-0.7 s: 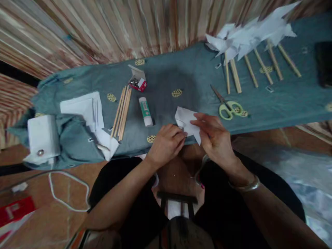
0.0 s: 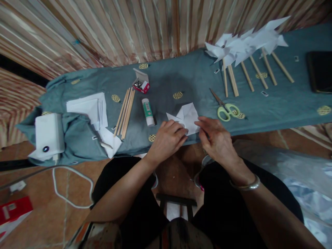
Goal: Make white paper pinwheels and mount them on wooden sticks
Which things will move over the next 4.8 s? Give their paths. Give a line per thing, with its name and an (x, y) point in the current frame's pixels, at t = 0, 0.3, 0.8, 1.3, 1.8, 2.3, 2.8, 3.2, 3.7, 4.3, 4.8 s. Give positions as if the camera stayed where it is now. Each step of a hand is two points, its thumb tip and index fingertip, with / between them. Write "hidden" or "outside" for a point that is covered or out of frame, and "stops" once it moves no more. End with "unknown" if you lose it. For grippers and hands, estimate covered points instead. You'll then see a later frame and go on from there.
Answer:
white paper pinwheel: (185, 122) (186, 122) (189, 126) (189, 125) (189, 125) (191, 124) stops
left hand: (188, 138)/(187, 133) (186, 136)/(184, 136) (184, 140)/(185, 138) (188, 142)/(192, 138) (192, 142)/(194, 137) (190, 136)/(194, 135) (192, 136)/(194, 134) (191, 136)/(193, 133) (191, 135)/(192, 133) stops
right hand: (201, 130)/(193, 123) (203, 133)/(193, 125) (197, 131)/(195, 132) (194, 131)/(193, 132) (195, 131)/(194, 132) (196, 131)/(195, 132) (196, 131)/(195, 133) (197, 131)/(196, 132) (196, 131)/(195, 132) (198, 132)/(188, 127) (195, 132)/(187, 127)

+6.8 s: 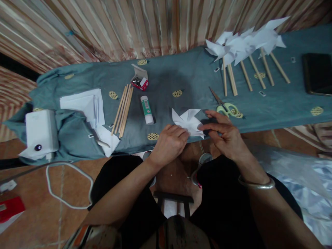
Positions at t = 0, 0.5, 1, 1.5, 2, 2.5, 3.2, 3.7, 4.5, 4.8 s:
left hand: (188, 137)/(187, 137) (188, 138)/(188, 138) (189, 140)/(191, 137) (189, 140)/(189, 138) (188, 140)/(189, 139) (188, 139)/(190, 139) (189, 140)/(189, 138) (187, 139)/(187, 137) (186, 138)/(188, 135) (187, 131)/(184, 121)
right hand: (210, 132)/(198, 131) (198, 132)/(196, 132) (192, 129)/(190, 129) (190, 129)/(190, 130) (191, 128)/(190, 129) (191, 128)/(189, 128) (194, 132)/(183, 126) (194, 134)/(184, 127) (193, 123)/(196, 112) (198, 118)/(202, 107)

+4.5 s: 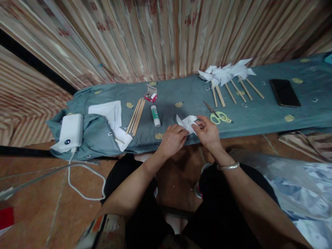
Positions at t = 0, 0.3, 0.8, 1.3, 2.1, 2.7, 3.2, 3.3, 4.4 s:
white paper pinwheel: (188, 124) (189, 121) (187, 120) (184, 121) (185, 122) (183, 120) stops
left hand: (187, 137)/(189, 135) (187, 130)/(185, 122) (189, 125)/(185, 124) (187, 123)/(183, 123) (187, 124)/(184, 124) (187, 120)/(183, 121) stops
right hand: (192, 125)/(194, 117) (195, 120)/(199, 113) (192, 122)/(196, 112) (186, 124)/(188, 122) (184, 124)/(186, 122) (184, 124)/(188, 120) (184, 124)/(188, 120) (184, 125)/(187, 120) (184, 122)/(186, 118)

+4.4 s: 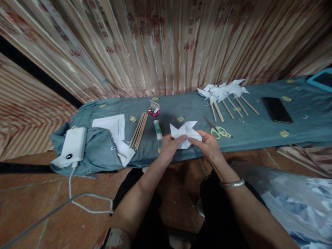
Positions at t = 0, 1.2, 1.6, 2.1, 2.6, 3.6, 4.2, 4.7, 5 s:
white paper pinwheel: (186, 134) (184, 136) (186, 138) (182, 138) (180, 134) (129, 121) (125, 119) (127, 119) (127, 119)
left hand: (189, 136)/(185, 135) (187, 138)/(185, 139) (190, 140)/(187, 139) (186, 138)/(184, 139) (183, 135)/(181, 136) (130, 120)/(129, 118) (125, 119)/(124, 118) (127, 119)/(128, 119) (128, 118)/(129, 119)
right hand: (187, 139)/(189, 134) (187, 136)/(190, 137) (189, 138)/(191, 139) (184, 139)/(187, 140) (182, 138)/(184, 139) (170, 127)/(171, 127) (152, 111)/(150, 111) (150, 111)/(152, 110) (152, 109)/(152, 109)

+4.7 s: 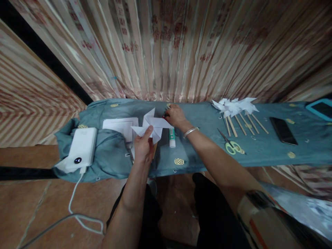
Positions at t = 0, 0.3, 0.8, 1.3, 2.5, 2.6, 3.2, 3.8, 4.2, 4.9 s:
white paper pinwheel: (152, 126) (153, 126) (156, 126) (160, 126) (194, 139) (198, 141) (200, 141) (201, 140) (204, 141) (208, 142)
left hand: (155, 126)/(151, 125) (157, 126)/(152, 125) (158, 125)/(156, 124) (163, 126)/(160, 124) (198, 139)/(193, 141) (203, 142)/(197, 144) (205, 141)/(199, 142) (206, 140)/(201, 141) (210, 142)/(204, 142) (210, 143)/(206, 143)
right hand: (167, 117)/(167, 116) (168, 115)/(167, 114) (168, 115)/(167, 113) (167, 115)/(167, 115) (203, 149)/(201, 148) (202, 149)/(199, 142) (204, 147)/(203, 144) (218, 146)/(218, 145) stops

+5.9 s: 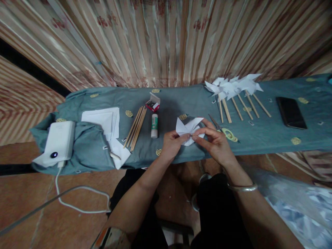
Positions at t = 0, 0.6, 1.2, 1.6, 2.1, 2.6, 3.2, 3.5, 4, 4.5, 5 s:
right hand: (192, 138)/(193, 137) (193, 137)/(194, 136) (193, 137)/(193, 136) (193, 137)/(194, 136) (192, 136)/(195, 135) (196, 131)/(198, 126) (192, 136)/(192, 132) (191, 135)/(193, 133) (193, 133)/(195, 132) stops

